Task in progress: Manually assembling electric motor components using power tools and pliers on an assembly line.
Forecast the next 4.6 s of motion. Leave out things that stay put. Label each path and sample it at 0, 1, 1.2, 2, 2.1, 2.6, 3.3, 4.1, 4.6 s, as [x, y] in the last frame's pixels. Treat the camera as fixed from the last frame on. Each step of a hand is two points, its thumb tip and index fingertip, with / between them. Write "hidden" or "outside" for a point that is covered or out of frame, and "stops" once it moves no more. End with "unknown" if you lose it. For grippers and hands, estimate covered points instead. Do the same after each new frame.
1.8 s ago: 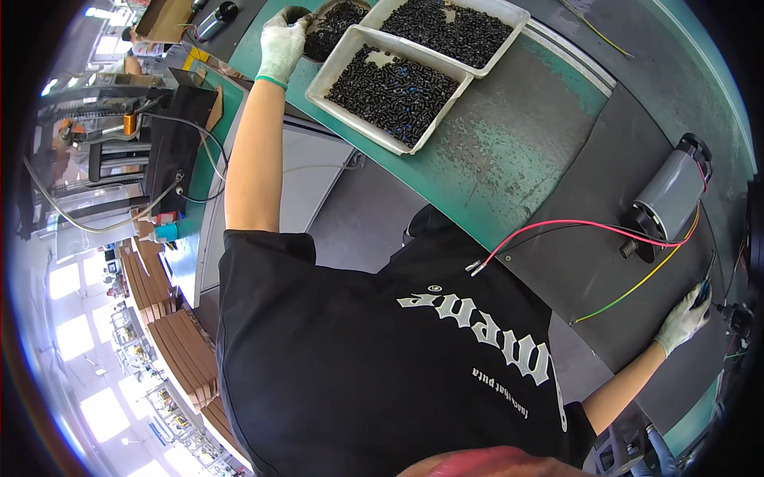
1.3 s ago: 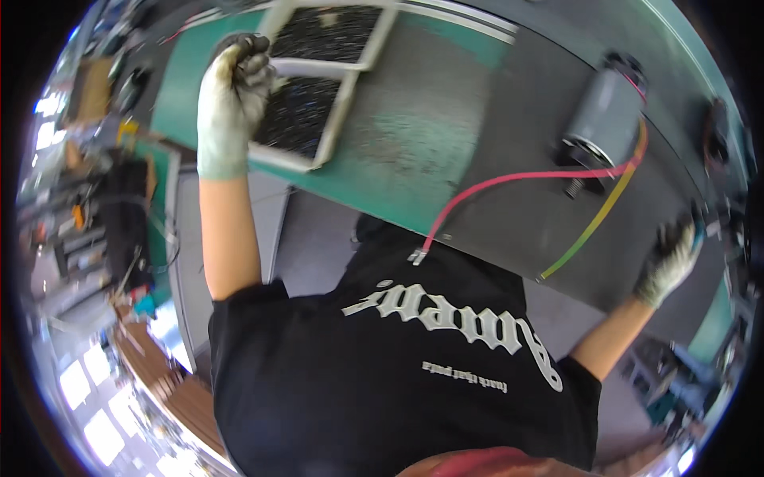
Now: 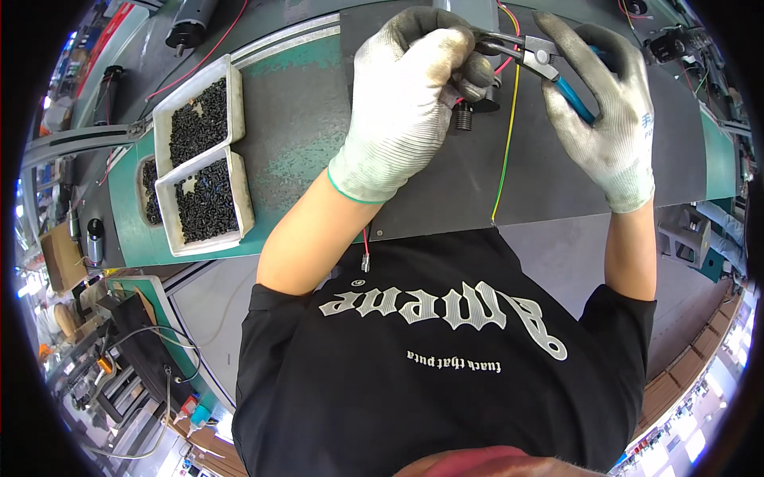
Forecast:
grey electric motor with black fan and wires: [475, 60] [462, 47] [498, 56] [536, 96] [543, 88] [565, 48] outside stops
grey electric motor with black fan and wires: [193, 19] [193, 19] [193, 19] [193, 19] [193, 19] [193, 19] [193, 19] outside [384, 34]
blue-handled pliers: [547, 62] [541, 26] [632, 121] [650, 107] [644, 86] [587, 66] stops
left hand: [454, 32]/[455, 30] outside [570, 31]/outside [547, 175]/[545, 38] [546, 170]/[545, 25] [595, 131]/outside [324, 205]/[348, 188] [298, 263]/[297, 246] [193, 111]/[187, 102]
right hand: [562, 84]/[544, 19] [539, 30]/[520, 18] [620, 161]/[588, 103] [447, 47]/outside [524, 12]/outside [461, 166]/[504, 97] outside outside [420, 136]/[424, 143]

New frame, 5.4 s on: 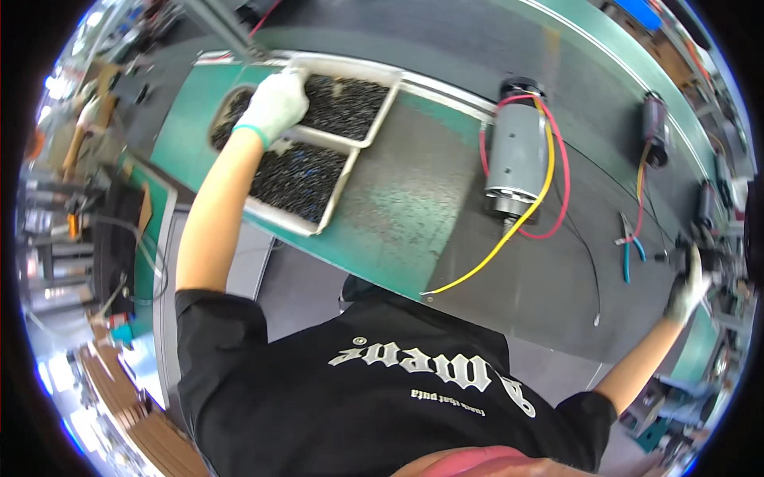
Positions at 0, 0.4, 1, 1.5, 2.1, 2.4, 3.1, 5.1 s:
grey electric motor with black fan and wires: [518, 150] [518, 150] [518, 150] [518, 150] [510, 181] [513, 182] [513, 185] [528, 192]
black pneumatic screwdriver: [704, 259] [620, 302] [616, 326] [622, 313] [616, 243] [594, 227] [592, 232] hidden
left hand: [295, 88]/[304, 78] [293, 89]/[299, 72] [410, 252]/[430, 237] [502, 260]/[516, 269] [500, 226]/[512, 231] [496, 224]/[513, 229] [500, 222]/[516, 232] [520, 257]/[535, 256]
right hand: [694, 247]/[701, 226] [610, 308]/[635, 249] [671, 359]/[688, 303] [662, 321]/[667, 273] [661, 238]/[646, 200] [644, 222]/[627, 190] [634, 211]/[622, 193] unknown

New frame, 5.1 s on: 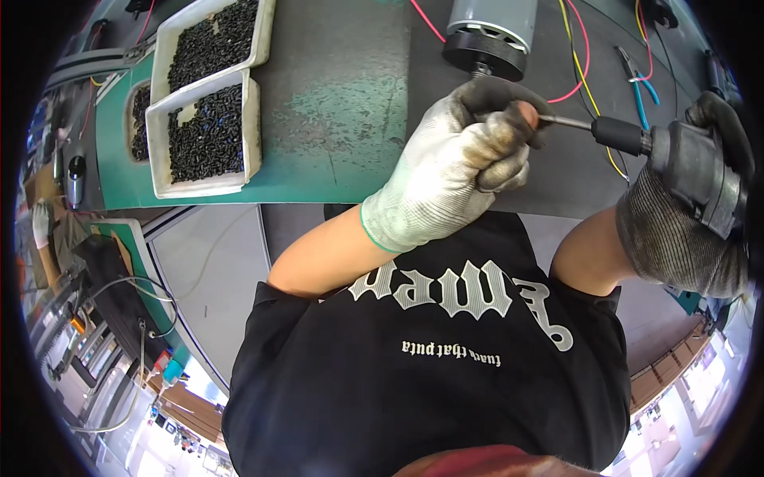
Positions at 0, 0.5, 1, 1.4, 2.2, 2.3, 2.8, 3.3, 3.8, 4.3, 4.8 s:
grey electric motor with black fan and wires: [493, 24] [493, 24] [500, 29] [511, 36] [504, 19] [513, 5] stops
black pneumatic screwdriver: hidden [635, 133] [594, 76] [604, 86] hidden hidden hidden hidden hidden hidden hidden
left hand: [508, 112]/[531, 105] [497, 106]/[509, 130] [493, 83]/[510, 107] [505, 86]/[519, 111] [508, 105]/[480, 93] [494, 129]/[470, 111] [127, 125]/[124, 126] [136, 114]/[131, 120] [135, 137]/[129, 133] [136, 124]/[128, 117] [122, 130]/[116, 128]

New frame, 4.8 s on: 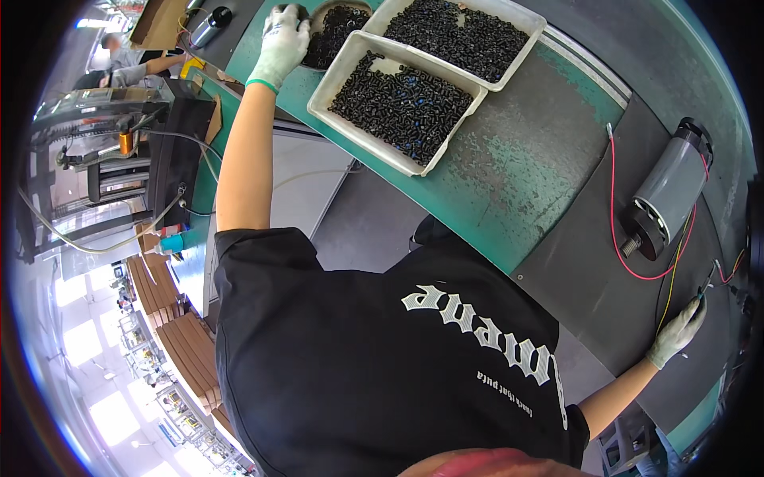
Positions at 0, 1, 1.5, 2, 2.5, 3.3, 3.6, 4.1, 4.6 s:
grey electric motor with black fan and wires: [670, 188] [670, 188] [670, 188] [670, 188] [666, 215] [670, 290] [659, 297] [732, 196] [715, 117]
blue-handled pliers: [703, 292] [713, 319] [686, 315] [726, 261] [734, 292] [721, 322] [708, 274] [712, 271] [717, 268]
left hand: [306, 22]/[300, 15] [665, 251]/[658, 240] [689, 249]/[688, 257] [725, 174]/[708, 148] [727, 231]/[707, 142] [633, 355]/[708, 324] [636, 367]/[738, 303] [675, 254]/[659, 183] [548, 266]/[556, 253]
right hand: [697, 303]/[703, 296] [699, 315]/[726, 302] [675, 326]/[707, 303] [713, 254]/[726, 237] [715, 310]/[721, 264] [720, 328]/[741, 284] [690, 281]/[716, 269] [735, 197]/[720, 186] unknown

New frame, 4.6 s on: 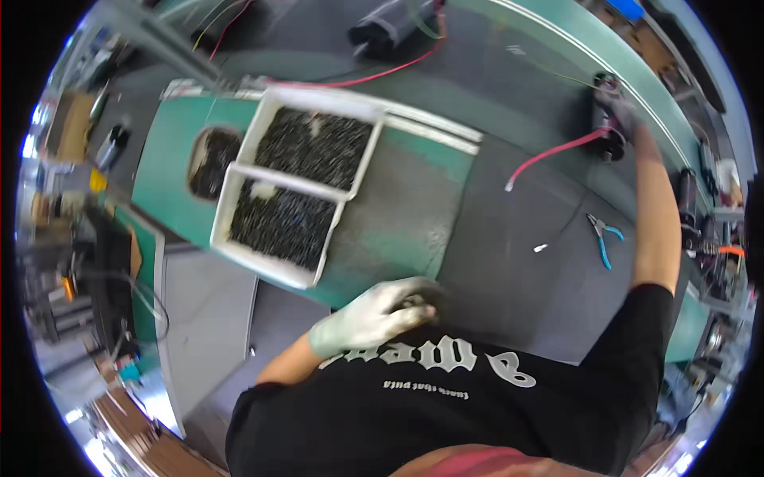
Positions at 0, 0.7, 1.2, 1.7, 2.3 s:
grey electric motor with black fan and wires: [609, 117] [628, 218] [643, 225] [668, 175] [665, 174]
left hand: [439, 318]/[449, 302] [447, 300]/[453, 287] [449, 302]/[452, 292] [459, 300]/[466, 291] [451, 296]/[457, 281]
right hand: [638, 112]/[636, 113] [598, 210]/[650, 199] [607, 215]/[639, 204] [676, 144]/[675, 141] [432, 36]/[428, 43]

